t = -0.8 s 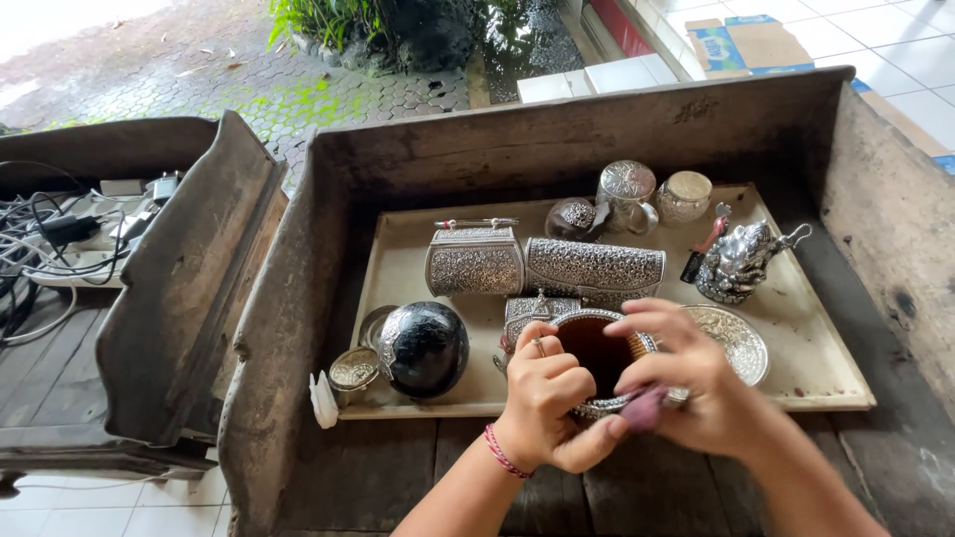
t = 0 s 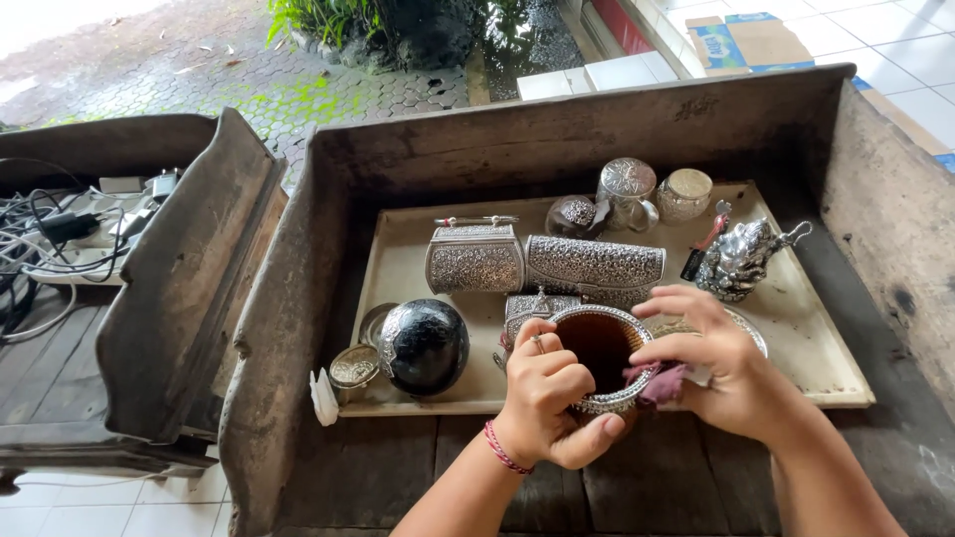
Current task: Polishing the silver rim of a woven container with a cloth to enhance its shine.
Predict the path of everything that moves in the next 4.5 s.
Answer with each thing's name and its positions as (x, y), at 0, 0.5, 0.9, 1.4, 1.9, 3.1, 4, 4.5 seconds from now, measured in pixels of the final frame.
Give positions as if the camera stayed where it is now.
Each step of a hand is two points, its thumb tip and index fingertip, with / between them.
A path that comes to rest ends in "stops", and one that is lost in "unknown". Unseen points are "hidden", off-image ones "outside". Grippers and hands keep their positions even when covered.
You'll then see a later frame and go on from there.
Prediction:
woven container with silver rim: (600, 368) (601, 369) (599, 371) (621, 390) (615, 395) stops
purple polishing cloth: (662, 386) (659, 388) (654, 391) (660, 401) (668, 398) (667, 398) (642, 377) (636, 396)
left hand: (617, 421)/(577, 403) (619, 423)/(579, 405) (605, 410)/(574, 399) (599, 386)/(594, 389) (586, 368)/(558, 402) (579, 364)/(552, 401) (566, 347)/(545, 384) (578, 358)/(550, 392)
right hand: (648, 392)/(635, 363) (652, 388)/(635, 372) (636, 393)/(628, 372) (664, 407)/(646, 386) (668, 394)/(636, 386) (642, 400)/(642, 380) (666, 387)/(643, 360) (641, 406)/(619, 385)

